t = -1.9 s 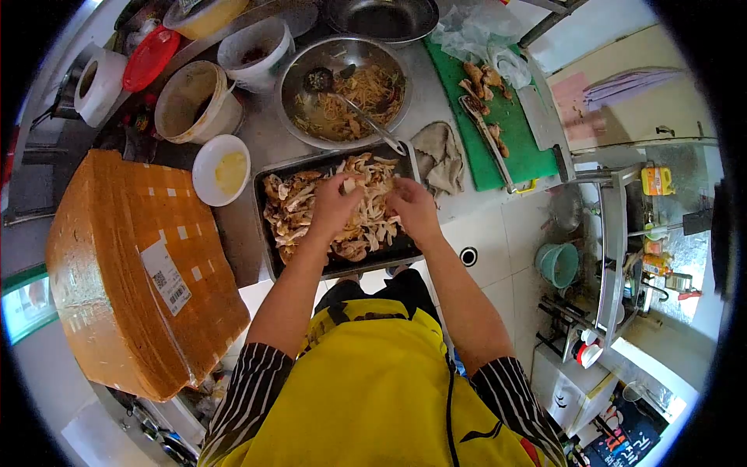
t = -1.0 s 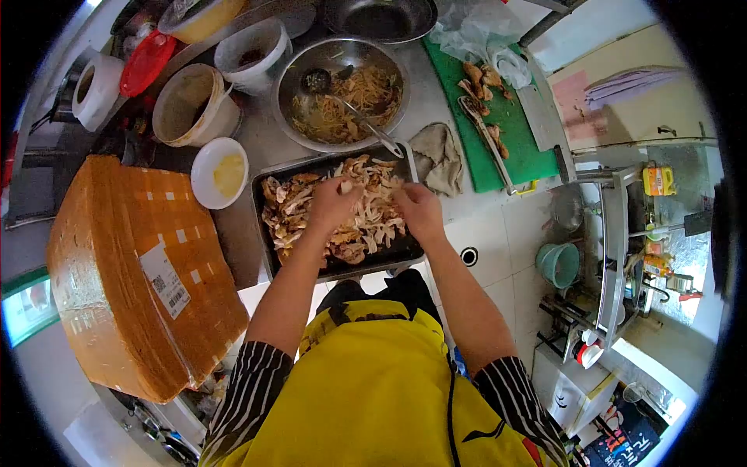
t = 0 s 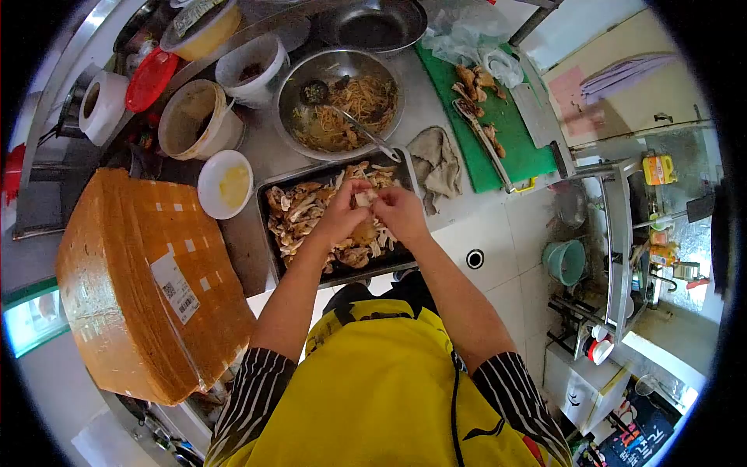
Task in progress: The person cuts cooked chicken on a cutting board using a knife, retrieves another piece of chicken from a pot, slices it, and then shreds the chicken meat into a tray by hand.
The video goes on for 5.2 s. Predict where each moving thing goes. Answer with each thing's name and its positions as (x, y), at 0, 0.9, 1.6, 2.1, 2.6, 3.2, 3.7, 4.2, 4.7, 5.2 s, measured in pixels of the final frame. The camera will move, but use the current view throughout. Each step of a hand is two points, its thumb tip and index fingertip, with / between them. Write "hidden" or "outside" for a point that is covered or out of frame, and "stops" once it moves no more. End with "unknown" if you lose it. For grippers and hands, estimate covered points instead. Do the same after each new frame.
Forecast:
piece of cooked chicken: (363, 215) (359, 212) (367, 199) (382, 198) (381, 194) (367, 192) (349, 188) (369, 192) (355, 190) (365, 190)
left hand: (367, 209)/(368, 187) (364, 199)/(364, 177) (368, 208)/(378, 185) (384, 215)/(372, 187) (378, 208)/(367, 190) (384, 197)/(366, 191) (366, 191)/(344, 185) (377, 200)/(369, 189) (371, 196)/(354, 185) (379, 200)/(364, 188)
right hand: (376, 199)/(378, 200) (369, 207)/(374, 198) (375, 204)/(373, 199) (391, 203)/(391, 195) (398, 190)/(389, 191) (386, 200)/(387, 193) (394, 189)/(394, 183) (382, 196)/(383, 196) (397, 189)/(396, 180) (380, 186)/(375, 184)

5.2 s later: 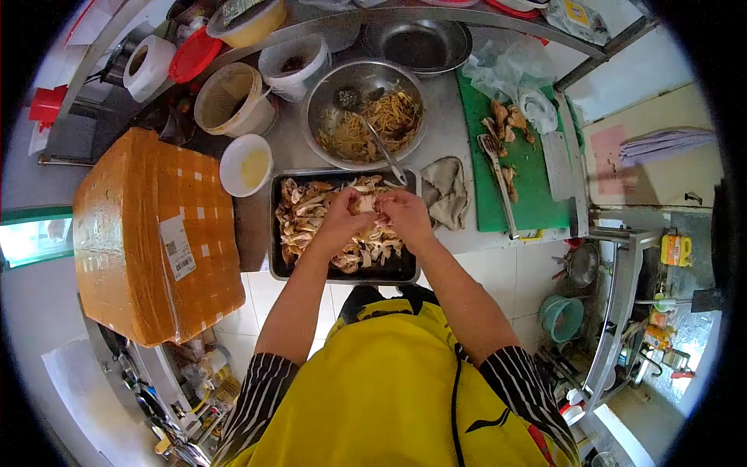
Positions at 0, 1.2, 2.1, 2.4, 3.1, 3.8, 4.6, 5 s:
piece of cooked chicken: (365, 204) (348, 210) (367, 209) (353, 207) (367, 207) (366, 209) (358, 207) (364, 212)
left hand: (375, 217)/(365, 202) (363, 212)/(354, 200) (376, 221)/(367, 200) (360, 209)/(353, 194) (375, 211)/(368, 202) (372, 218)/(367, 200) (366, 214)/(362, 198) (367, 220)/(363, 203)
right hand: (380, 204)/(377, 200) (387, 207)/(390, 197) (379, 208)/(382, 206) (396, 196)/(394, 193) (386, 213)/(390, 203) (376, 209)/(379, 204) (383, 209)/(386, 200) (374, 208)/(379, 203)

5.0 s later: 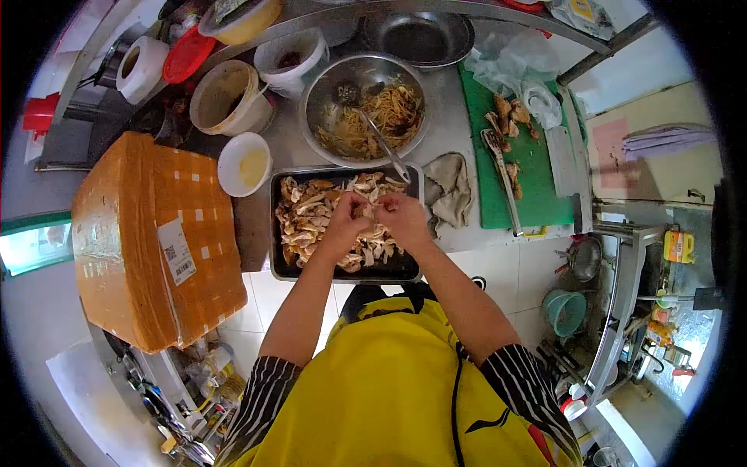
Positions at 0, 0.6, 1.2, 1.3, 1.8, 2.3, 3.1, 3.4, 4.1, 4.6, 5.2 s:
right hand: (376, 207)/(381, 202) (370, 218)/(372, 210) (374, 213)/(382, 206) (381, 208)/(385, 204) (379, 219)/(382, 211) (381, 214)/(384, 205) (380, 214)/(388, 208) (394, 213)/(395, 210) (381, 217)/(387, 210) (377, 215)/(383, 210) (394, 209)/(390, 209)

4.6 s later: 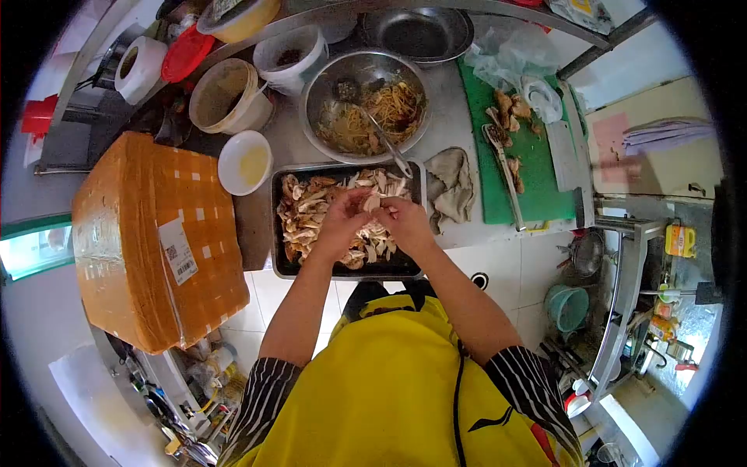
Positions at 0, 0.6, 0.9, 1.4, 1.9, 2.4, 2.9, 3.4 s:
right hand: (380, 211)/(385, 206) (396, 205)/(392, 205) (386, 214)/(388, 210) (385, 212)/(390, 208) (401, 209)/(404, 202) (379, 217)/(384, 209) (390, 214)/(391, 208) (377, 219)/(387, 215)

